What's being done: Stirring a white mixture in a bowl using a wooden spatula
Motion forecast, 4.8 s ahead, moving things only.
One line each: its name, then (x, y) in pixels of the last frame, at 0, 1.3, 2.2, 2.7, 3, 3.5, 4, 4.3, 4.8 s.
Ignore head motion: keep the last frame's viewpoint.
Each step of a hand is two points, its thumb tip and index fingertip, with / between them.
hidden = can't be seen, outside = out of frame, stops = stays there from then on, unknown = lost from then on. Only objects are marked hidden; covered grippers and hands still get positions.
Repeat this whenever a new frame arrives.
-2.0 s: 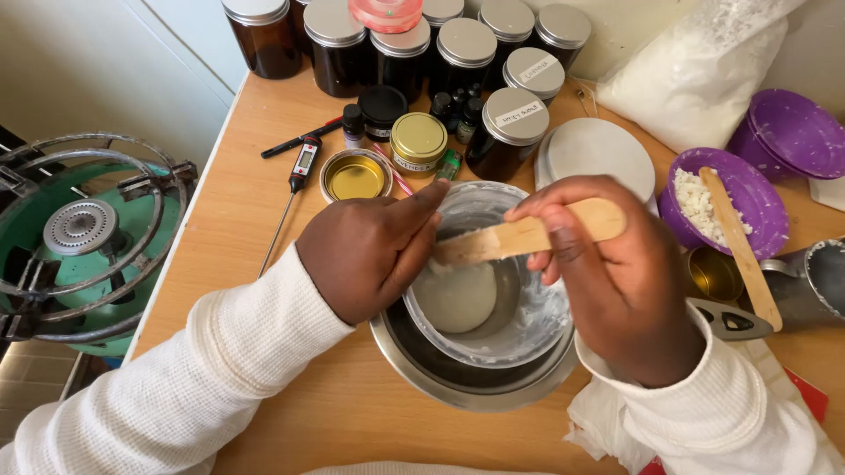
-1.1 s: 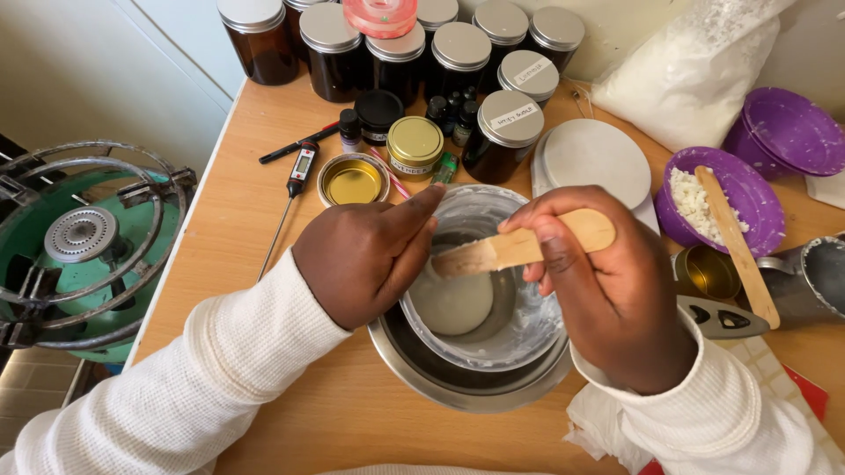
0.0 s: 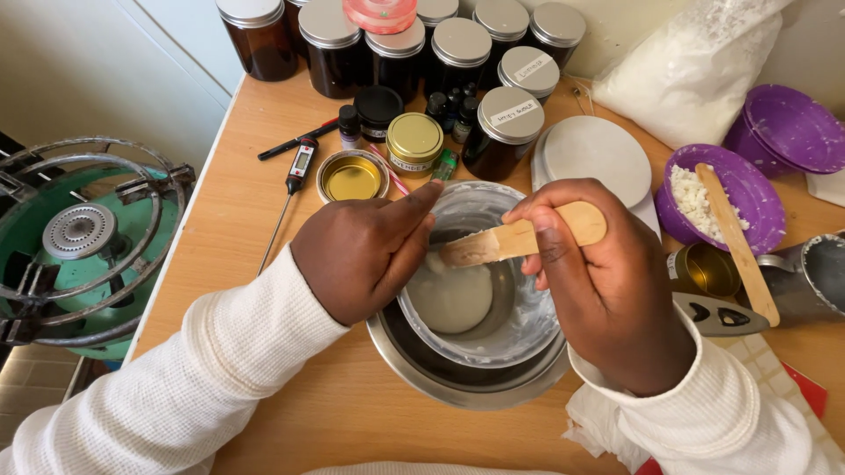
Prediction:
wooden spatula: (523, 237) (492, 268) (504, 279) (520, 272) (504, 258) (524, 262) (537, 254) (509, 289) (509, 297)
right hand: (545, 216)/(521, 218) (499, 276)/(474, 255) (512, 289)/(482, 271) (523, 253)/(501, 264) (517, 251)/(492, 244) (533, 241)/(511, 247) (541, 231)/(525, 234) (514, 271)/(495, 266) (513, 293)/(487, 289)

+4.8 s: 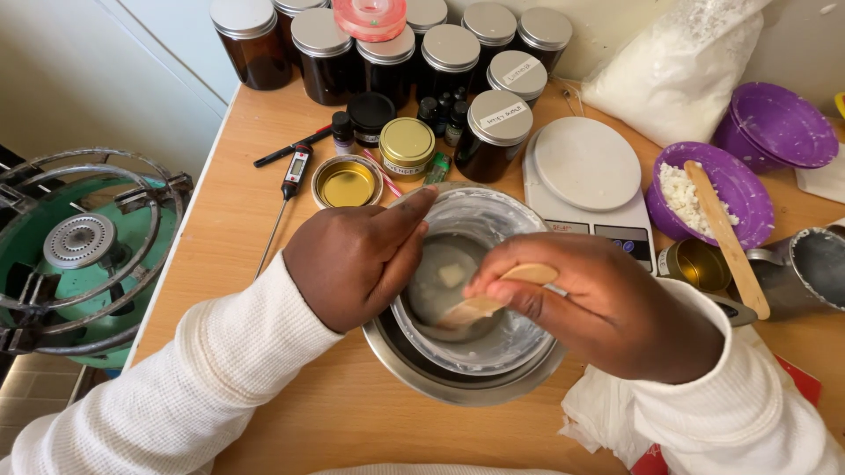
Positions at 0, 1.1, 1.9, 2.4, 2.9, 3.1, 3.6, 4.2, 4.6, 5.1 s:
wooden spatula: (498, 294) (654, 174) (619, 182) (623, 159) (569, 175) (585, 186) (613, 171) (599, 182) (647, 186) (573, 179)
right hand: (500, 290)/(477, 288) (716, 106)/(711, 118) (671, 118)/(666, 135) (740, 93)/(703, 108) (656, 111)/(640, 131) (655, 115)/(639, 133) (665, 134)/(666, 144) (651, 164)/(657, 160) (724, 127)/(714, 158) (657, 106)/(638, 132)

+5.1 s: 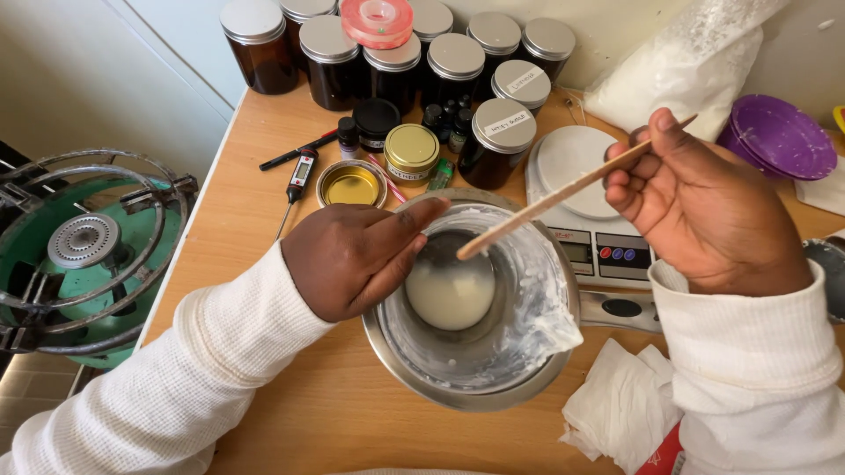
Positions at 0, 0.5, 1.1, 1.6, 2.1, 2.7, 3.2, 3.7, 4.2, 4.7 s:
wooden spatula: (577, 186) (628, 174) (589, 193) (546, 167) (582, 201) (532, 194) (568, 209) (601, 261) (611, 340) (586, 258)
translucent plastic jug: (473, 297) (478, 274) (484, 284) (477, 282) (474, 268) (476, 275) (480, 266) (486, 274) (481, 274) (476, 275)
left hand: (416, 249)/(440, 203) (424, 232)/(434, 188) (434, 239)/(444, 190) (430, 224)/(445, 196) (424, 215)/(438, 185) (426, 220)/(443, 187) (425, 223)/(437, 189) (418, 232)/(423, 197) (409, 229)/(413, 197) (412, 228)/(420, 197)
right hand: (661, 117)/(642, 141) (700, 129)/(690, 140) (588, 200)/(620, 183) (551, 142)/(555, 151) (593, 164)/(595, 167) (539, 197)/(542, 206) (580, 190)/(572, 194) (624, 238)/(622, 230) (644, 307)/(629, 326) (631, 238)/(605, 238)

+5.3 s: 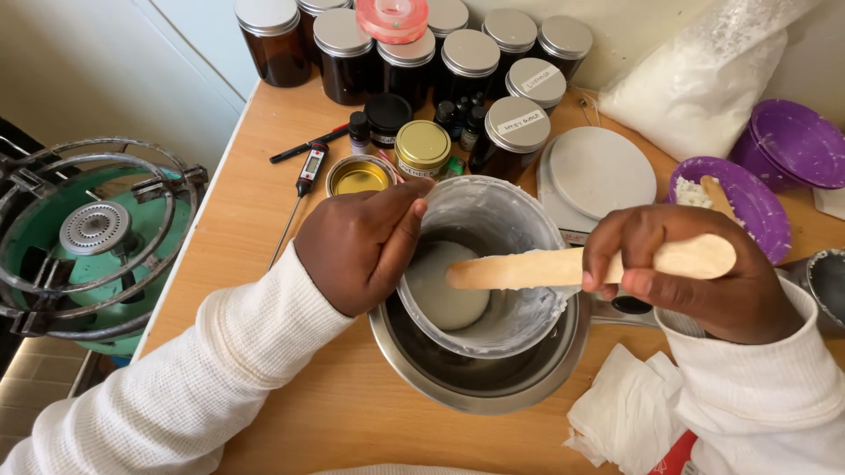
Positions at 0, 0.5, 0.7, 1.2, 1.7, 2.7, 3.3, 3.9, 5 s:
wooden spatula: (590, 267) (588, 260) (593, 264) (617, 268) (663, 264) (656, 258) (613, 239) (590, 231) (685, 208)
left hand: (418, 213)/(431, 187) (422, 220)/(435, 189) stops
right hand: (633, 283)/(633, 295) (621, 245)/(624, 270) (611, 247)/(609, 284) (632, 255)/(619, 289) (711, 242)/(707, 287) (822, 231)/(732, 243) (714, 153)/(647, 215) (670, 156)/(634, 204) (830, 122)/(792, 177)

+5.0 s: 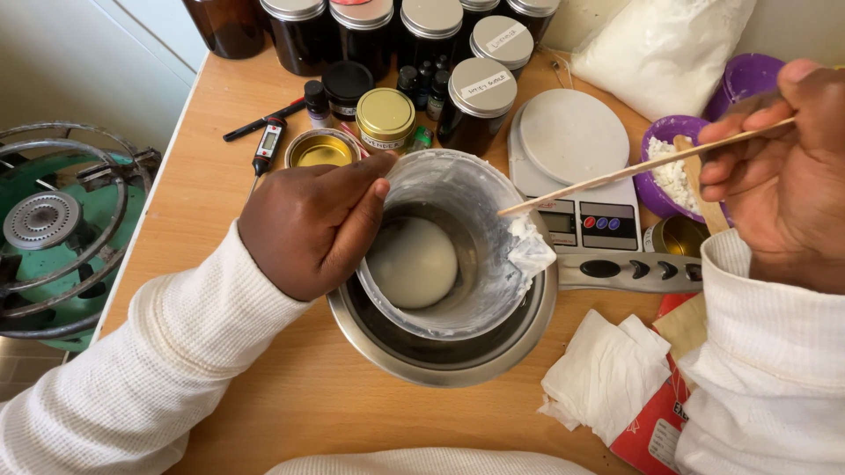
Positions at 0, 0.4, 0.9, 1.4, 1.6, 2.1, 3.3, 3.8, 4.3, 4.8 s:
wooden spatula: (654, 165) (683, 147) (653, 163) (666, 210) (654, 193) (655, 227) (672, 181) (669, 190) (656, 208) (520, 229)
left hand: (379, 191)/(395, 159) (375, 189)/(391, 158) (374, 188)/(391, 158) (376, 186)/(390, 156) (375, 189)/(392, 158) (377, 187)/(391, 159) (362, 186)/(375, 164) (359, 187)/(371, 167) (369, 191)/(379, 168) (374, 199)/(386, 163)
right hand: (797, 63)/(759, 125) (844, 95)/(817, 112) (809, 120)/(727, 135) (805, 155)/(720, 174) (817, 151)/(728, 158) (737, 186)/(671, 215) (827, 112)/(764, 124) (809, 118)/(735, 153) (722, 163)/(666, 200) (556, 223)/(521, 214)

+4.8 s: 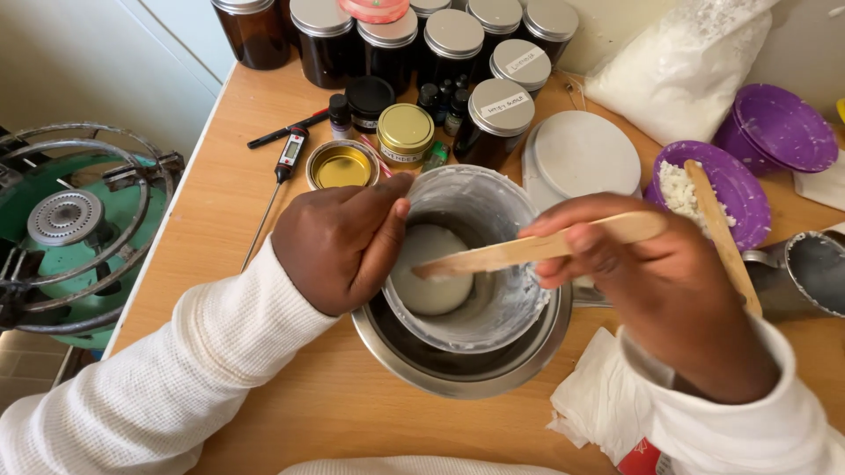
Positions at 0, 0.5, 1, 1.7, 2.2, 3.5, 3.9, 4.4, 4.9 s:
wooden spatula: (540, 247) (538, 268) (517, 284) (574, 214) (690, 189) (657, 201) (672, 226) (672, 230) (658, 237)
left hand: (400, 212)/(412, 178) (407, 221)/(418, 184) (412, 226)/(423, 184) (412, 225)/(424, 187) (403, 215)/(415, 178) stops
right hand: (577, 243)/(541, 232) (555, 268)/(543, 265) (524, 292)/(485, 278) (607, 180)/(592, 187) outside/(807, 132) (822, 210)/(754, 193) (761, 225)/(721, 228) (731, 216)/(708, 225) (705, 226)/(673, 234)

